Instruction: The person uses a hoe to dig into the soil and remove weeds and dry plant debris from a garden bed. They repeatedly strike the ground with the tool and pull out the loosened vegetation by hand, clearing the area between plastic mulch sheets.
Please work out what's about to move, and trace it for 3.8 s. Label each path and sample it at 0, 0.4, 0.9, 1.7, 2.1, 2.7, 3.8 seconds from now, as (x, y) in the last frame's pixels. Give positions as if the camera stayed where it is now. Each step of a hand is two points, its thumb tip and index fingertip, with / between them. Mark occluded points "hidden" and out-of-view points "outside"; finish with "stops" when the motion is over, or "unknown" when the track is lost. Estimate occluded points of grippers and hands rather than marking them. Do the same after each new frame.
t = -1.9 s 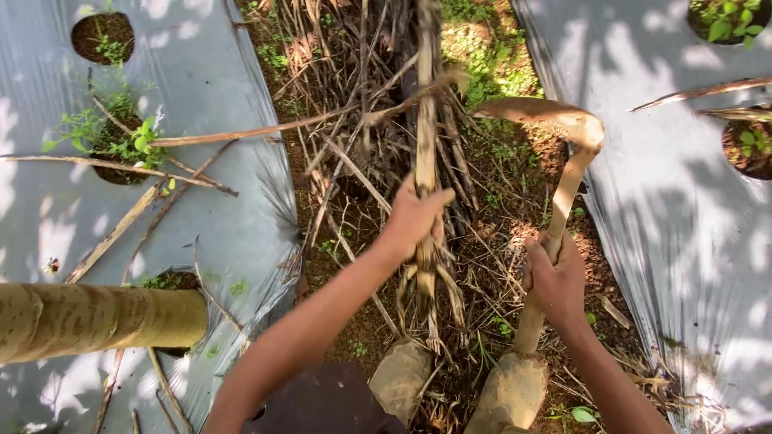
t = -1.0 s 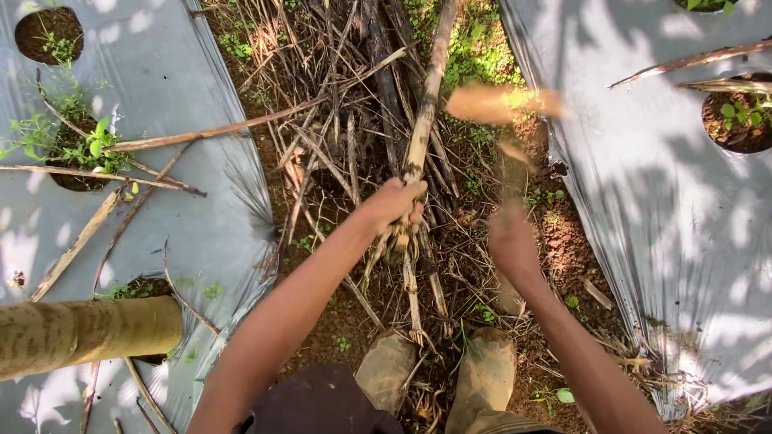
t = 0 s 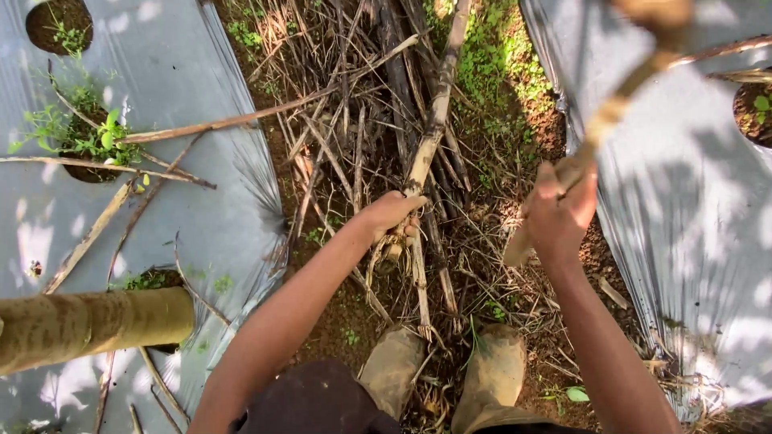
curved sickle-like hoe with wooden handle: (600, 127) (506, 211) (501, 215) (532, 212) (540, 221) (536, 210) (743, 359)
thick dry corn stalk: (434, 127) (447, 144) (444, 141) (434, 125) (447, 135) (430, 192) (633, 269)
left hand: (421, 201)/(413, 207) (437, 199)/(443, 203) (416, 175)/(427, 178) (437, 159)/(417, 157) (432, 191)/(414, 159) (441, 188)/(428, 196) (571, 317)/(566, 267)
right hand: (543, 176)/(569, 158) (495, 236)/(512, 226) (488, 240)/(485, 243) (508, 244)/(505, 247) (517, 247)/(517, 253) (512, 234)/(513, 235) (692, 368)/(697, 375)

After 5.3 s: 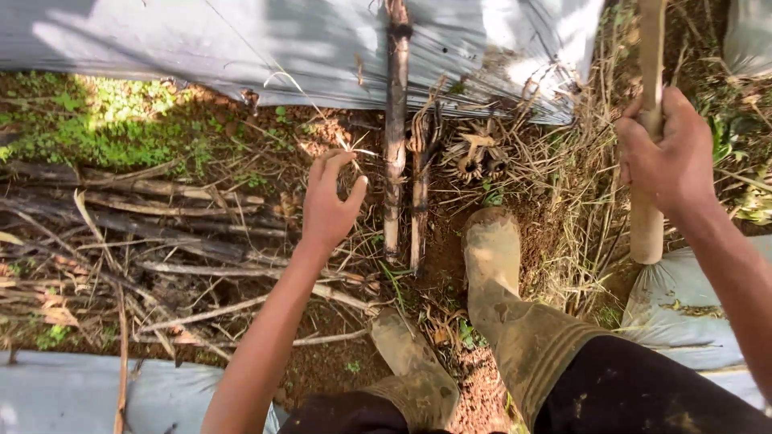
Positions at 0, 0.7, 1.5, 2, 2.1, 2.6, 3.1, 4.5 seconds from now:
curved sickle-like hoe with wooden handle: (651, 84) outside outside outside outside outside outside (111, 421)
left hand: (362, 178)/(355, 157) (310, 361)/(318, 321) outside/(375, 430) (338, 397)/(355, 384) (297, 397)/(320, 371) (207, 377)/(239, 353) (326, 343)/(339, 320) (248, 307)/(267, 289)
right hand: (628, 120)/(630, 123) (755, 158)/(753, 159) outside outside outside unknown

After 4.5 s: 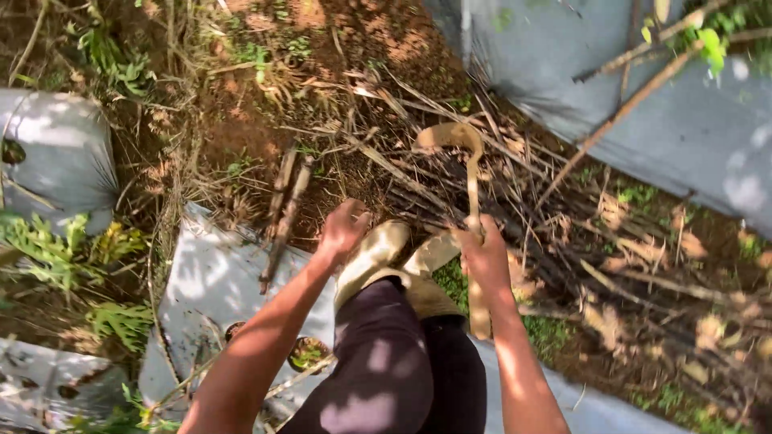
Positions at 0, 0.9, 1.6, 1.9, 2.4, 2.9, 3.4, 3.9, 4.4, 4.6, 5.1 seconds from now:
curved sickle-like hoe with wooden handle: (473, 205) (347, 122) (351, 121) (338, 135) (336, 139) (335, 129) (353, 97) (348, 140) (359, 108) (338, 117) (343, 76)
left hand: (369, 215)/(366, 209) (294, 85)/(279, 74) (299, 84)/(294, 69) (290, 82)/(289, 66) (290, 86)/(283, 67) (287, 90)/(281, 70) (287, 96)/(279, 71) (279, 94)/(268, 68) (263, 82)/(255, 65) (270, 84)/(265, 66) (273, 84)/(269, 69)
right hand: (466, 234)/(479, 219) (339, 151)/(342, 147) (341, 138)/(345, 134) (327, 160)/(333, 153) (329, 155)/(328, 155) (321, 156)/(329, 148) (350, 109)/(353, 112) (330, 168)/(335, 165) (338, 118)/(344, 109) (330, 141)/(334, 126) (351, 98)/(357, 96)

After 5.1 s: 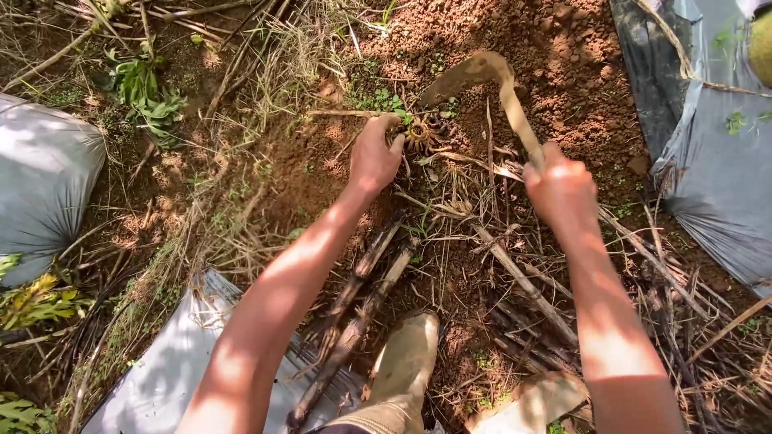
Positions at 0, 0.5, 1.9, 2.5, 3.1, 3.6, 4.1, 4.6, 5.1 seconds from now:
curved sickle-like hoe with wooden handle: (528, 142) (481, 190) (575, 187) (500, 204) (496, 211) (534, 217) (474, 224) (534, 189) (506, 210)
left hand: (401, 137)/(397, 120) (399, 136)/(398, 125) (395, 138)/(394, 130) (406, 141)/(404, 126) (410, 144)/(406, 128) (401, 139)/(398, 126) (398, 137)/(394, 128) (419, 141)/(417, 127) (421, 139)/(418, 130)
right hand: (535, 171)/(536, 172) (463, 222)/(468, 218) (542, 219)/(535, 218) (487, 230)/(478, 230) (478, 227)/(467, 234) (513, 241)/(500, 243) (449, 255)/(444, 256) (531, 207)/(523, 219) (497, 230)/(488, 231)

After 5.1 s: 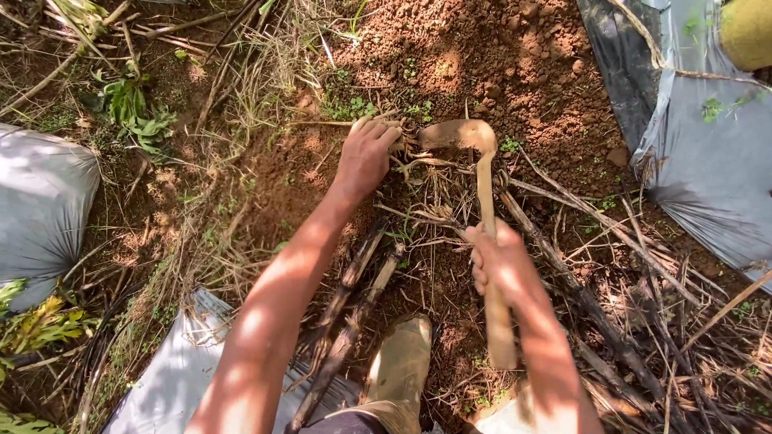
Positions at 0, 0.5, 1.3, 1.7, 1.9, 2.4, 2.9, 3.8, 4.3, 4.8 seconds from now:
curved sickle-like hoe with wooden handle: (486, 211) (469, 228) (607, 182) (456, 193) (446, 194) (448, 198) (554, 205) (475, 197) (483, 210) (446, 229)
left hand: (401, 143)/(398, 134) (402, 144)/(394, 137) (393, 157)/(393, 143) (392, 161)/(395, 144) (385, 165)/(392, 152) (397, 163)/(396, 148) (387, 166)/(392, 147) stops
right hand: (478, 232)/(470, 232) (448, 255)/(441, 257) (555, 186)/(554, 188) (440, 220)/(440, 215) (427, 227)/(430, 223) (429, 231)/(430, 224) (504, 255)/(511, 246) (462, 221)/(461, 219) (461, 240)/(458, 240) (423, 263)/(415, 259)

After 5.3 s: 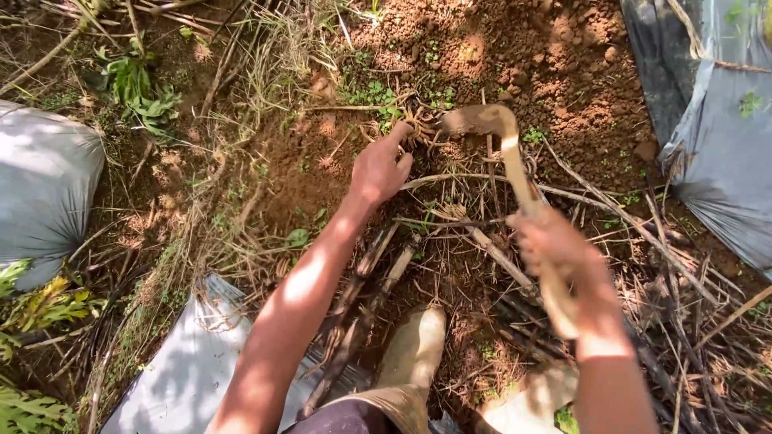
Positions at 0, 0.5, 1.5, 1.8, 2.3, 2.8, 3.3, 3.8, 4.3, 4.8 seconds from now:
curved sickle-like hoe with wooden handle: (522, 193) (472, 223) (551, 159) (472, 196) (462, 208) (476, 209) (462, 225) (447, 219) (513, 267) (597, 258)
dry root clump with soil: (419, 123) (419, 123) (410, 129) (410, 130) (403, 138) (395, 150) (393, 158) (328, 155) (271, 193) (417, 130)
left hand: (408, 158)/(413, 140) (396, 157)/(406, 139) (391, 161)/(403, 136) (390, 163)/(403, 138) (388, 173)/(399, 148) (389, 175)/(383, 174) (377, 175)/(376, 174) (299, 163)/(300, 167) (243, 186)/(250, 187) (406, 141)/(401, 138)
right hand: (516, 219)/(500, 216) (453, 254)/(451, 248) (510, 186)/(509, 185) (463, 219)/(459, 218) (440, 234)/(431, 237) (452, 246)/(448, 242) (445, 262)/(441, 248) (440, 273)/(441, 252) (491, 329)/(482, 323) (547, 285)/(550, 295)

